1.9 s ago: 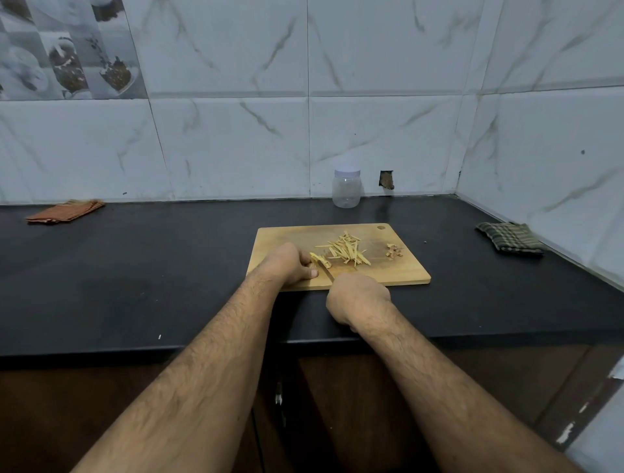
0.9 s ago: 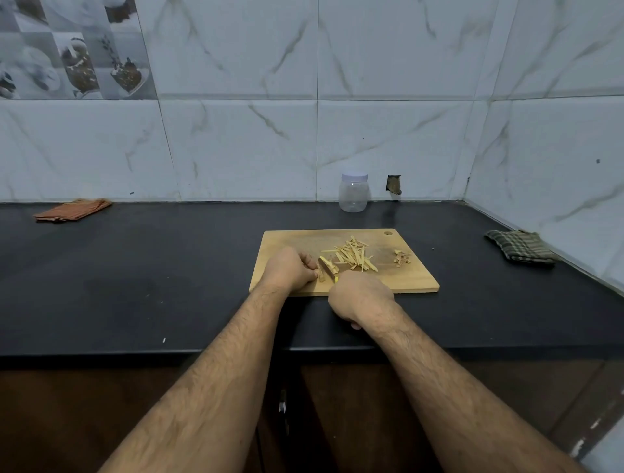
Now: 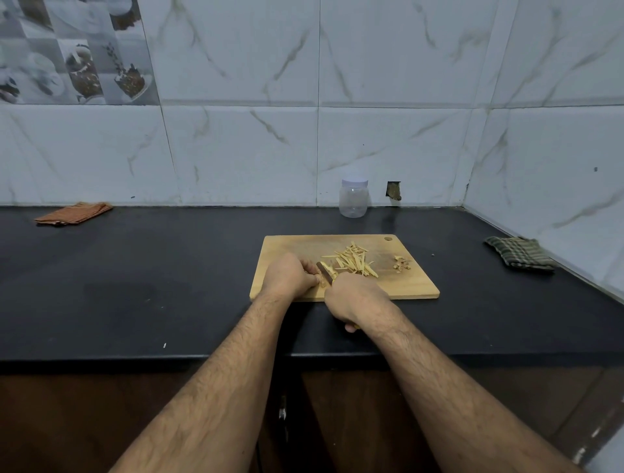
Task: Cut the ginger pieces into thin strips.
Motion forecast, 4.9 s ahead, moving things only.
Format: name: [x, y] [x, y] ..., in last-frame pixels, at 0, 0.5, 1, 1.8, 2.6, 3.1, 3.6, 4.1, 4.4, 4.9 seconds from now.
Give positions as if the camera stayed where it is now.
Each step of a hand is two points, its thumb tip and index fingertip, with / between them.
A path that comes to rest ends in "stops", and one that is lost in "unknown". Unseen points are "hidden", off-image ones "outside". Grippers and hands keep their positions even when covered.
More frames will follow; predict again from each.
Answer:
yellow-handled knife: [331, 279] [329, 281] [333, 295] [331, 286] [325, 282] [336, 303] [342, 294] [346, 287] [341, 288] [349, 296]
left hand: [316, 279]/[318, 278] [318, 278]/[318, 280] [317, 276]/[316, 274] [314, 275]/[314, 270] [316, 276]/[314, 271] [314, 273]/[315, 268] [314, 272]/[313, 275] [316, 270]/[313, 272] [321, 270]/[315, 272] [326, 270]/[319, 274]
right hand: [340, 294]/[338, 304] [338, 302]/[336, 306] [343, 320]/[344, 320] [340, 303]/[337, 310] [334, 304]/[334, 306] [347, 330]/[347, 330] [351, 312]/[350, 318] [359, 300]/[356, 301] [348, 300]/[349, 307] [357, 309]/[360, 320]

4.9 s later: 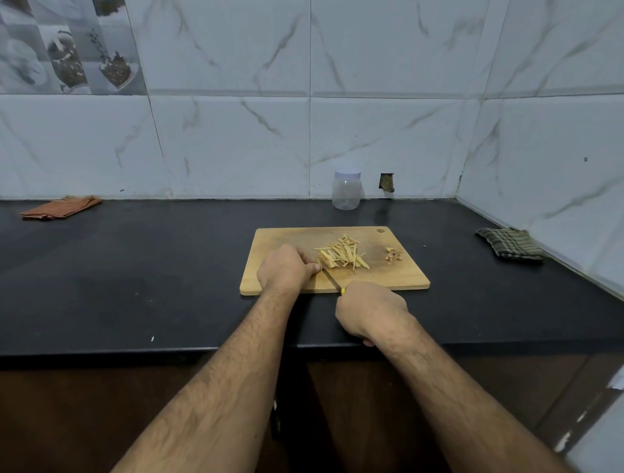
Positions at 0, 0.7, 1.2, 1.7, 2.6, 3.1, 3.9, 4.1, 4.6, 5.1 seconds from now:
yellow-handled knife: [339, 288] [336, 279] [331, 277] [325, 276] [331, 280] [324, 278] [333, 285] [328, 284] [329, 277] [329, 277]
left hand: [318, 262]/[311, 266] [316, 264]/[313, 266] [309, 263]/[309, 265] [309, 265]/[308, 265] [308, 264]/[308, 265] [306, 262]/[307, 265] [303, 265]/[302, 269] [296, 264]/[297, 269] [298, 248]/[289, 251] [300, 249]/[295, 250]
right hand: [347, 300]/[351, 312] [339, 292]/[341, 300] [335, 291]/[338, 301] [329, 290]/[334, 297] [338, 295]/[337, 303] [331, 294]/[332, 300] [338, 298]/[342, 312] [334, 295]/[337, 312] [337, 288]/[341, 302] [331, 284]/[334, 296]

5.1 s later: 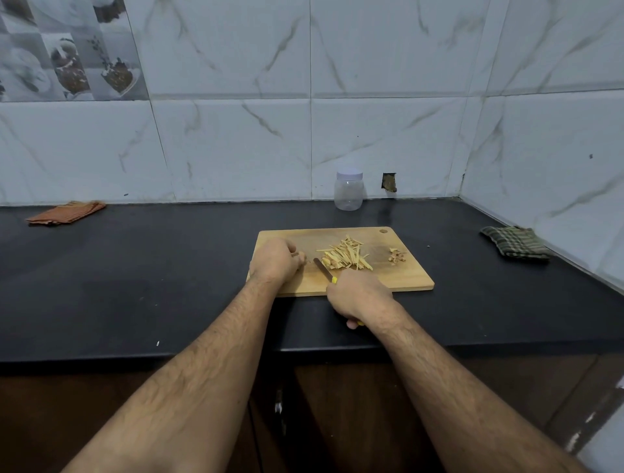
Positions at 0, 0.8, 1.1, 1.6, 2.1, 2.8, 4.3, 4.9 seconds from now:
yellow-handled knife: [332, 279] [325, 281] [323, 281] [317, 282] [318, 280] [328, 278] [310, 265] [307, 266]
ginger chunk: [300, 258] [301, 273] [296, 272] [296, 273] [296, 271] [310, 265] [301, 268] [301, 269]
left hand: [303, 252]/[298, 252] [302, 262]/[297, 269] [295, 261]/[293, 262] [297, 260]/[293, 266] [294, 254]/[292, 258] [295, 258]/[309, 253] [301, 266]/[302, 260] [300, 265]/[302, 260]
right hand: [334, 286]/[338, 298] [331, 294]/[329, 311] [328, 295]/[327, 311] [322, 296]/[321, 312] [323, 297]/[323, 310] [334, 291]/[330, 300] [315, 278]/[314, 284] [322, 293]/[315, 285]

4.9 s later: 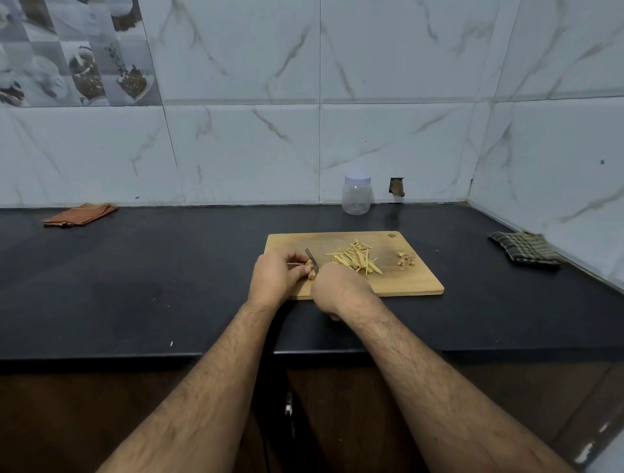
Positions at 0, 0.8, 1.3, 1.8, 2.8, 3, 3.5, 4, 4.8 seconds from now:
right hand: [332, 296]/[325, 288] [330, 296]/[326, 299] [323, 287]/[320, 293] [326, 294]/[325, 301] [322, 281]/[321, 290] [325, 283]/[325, 289] [332, 290]/[328, 287] [324, 287]/[322, 287] [320, 283]/[319, 287]

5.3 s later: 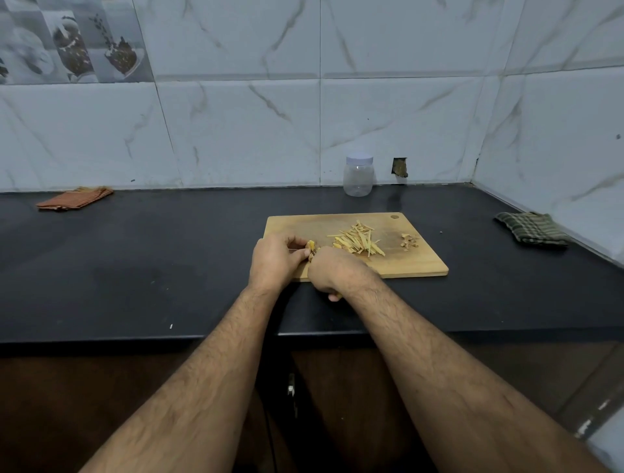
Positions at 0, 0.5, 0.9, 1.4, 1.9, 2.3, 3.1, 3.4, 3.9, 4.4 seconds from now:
yellow-handled knife: [312, 256] [324, 272] [325, 266] [327, 261] [317, 250] [316, 251] stops
right hand: [324, 273]/[321, 268] [336, 294]/[335, 296] [332, 283]/[334, 287] [338, 282]/[335, 287] [332, 270]/[328, 274] [327, 267]/[326, 271] [330, 283]/[326, 282] [326, 270]/[324, 275] [324, 272]/[319, 273] [325, 275]/[324, 283]

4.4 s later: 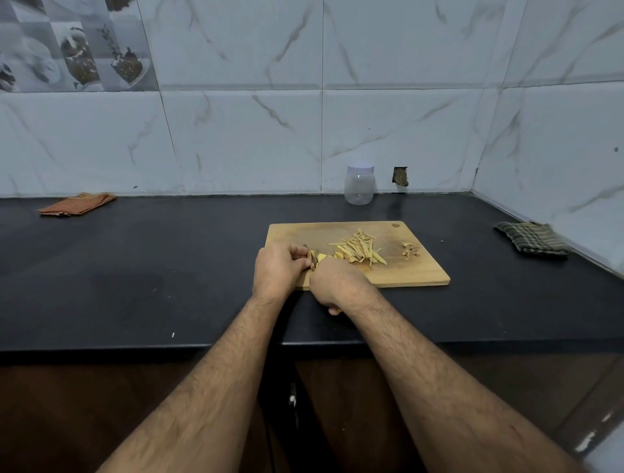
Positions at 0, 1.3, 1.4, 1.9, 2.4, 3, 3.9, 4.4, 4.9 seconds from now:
yellow-handled knife: [314, 261] [322, 279] [325, 281] [331, 277] [325, 275] [333, 272] [330, 268] [323, 269] [325, 270]
right hand: [327, 284]/[326, 292] [329, 297]/[335, 305] [336, 303]/[338, 311] [340, 294]/[341, 306] [331, 286]/[329, 302] [339, 286]/[337, 299] [332, 280]/[333, 289] stops

